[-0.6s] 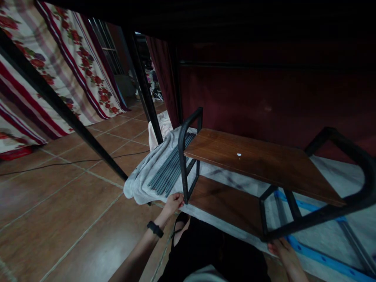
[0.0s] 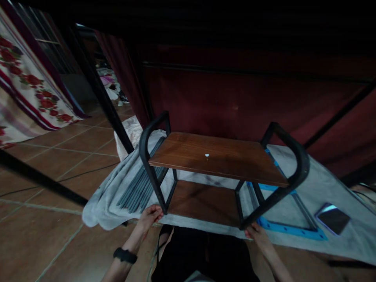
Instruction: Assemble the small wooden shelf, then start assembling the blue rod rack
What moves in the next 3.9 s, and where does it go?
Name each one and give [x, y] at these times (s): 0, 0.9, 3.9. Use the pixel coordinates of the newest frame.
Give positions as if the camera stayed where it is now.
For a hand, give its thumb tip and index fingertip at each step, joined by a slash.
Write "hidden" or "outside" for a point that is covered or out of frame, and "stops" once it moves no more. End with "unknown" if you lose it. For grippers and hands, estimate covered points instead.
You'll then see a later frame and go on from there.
left hand: [165, 209]/[162, 212] [161, 209]/[160, 207] [177, 177]/[174, 181]

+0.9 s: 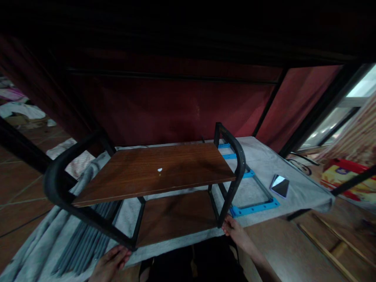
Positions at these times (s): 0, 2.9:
left hand: [128, 248]/[125, 247] [141, 201]/[140, 206]

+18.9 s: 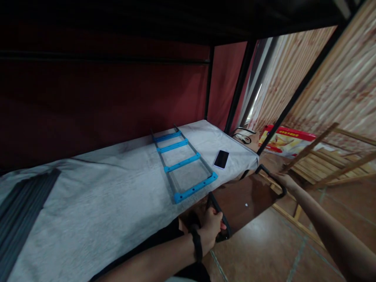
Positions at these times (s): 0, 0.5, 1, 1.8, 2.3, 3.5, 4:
two-tier wooden shelf with black metal frame: [242, 205] [235, 200] [236, 199] [236, 200] [236, 200] hidden hidden
ladder-like rack frame with blue crossbars and gray rods: [182, 163] [182, 163] [182, 163] [182, 163] [182, 163] hidden [122, 214]
left hand: [220, 213]/[221, 214] [222, 209]/[220, 212] [223, 207]/[221, 207] [204, 217]/[201, 223] [139, 222]/[139, 231] [84, 242]/[86, 232] [52, 250]/[68, 239]
right hand: [269, 173]/[269, 178] [255, 172]/[256, 176] [256, 171]/[256, 175] unknown

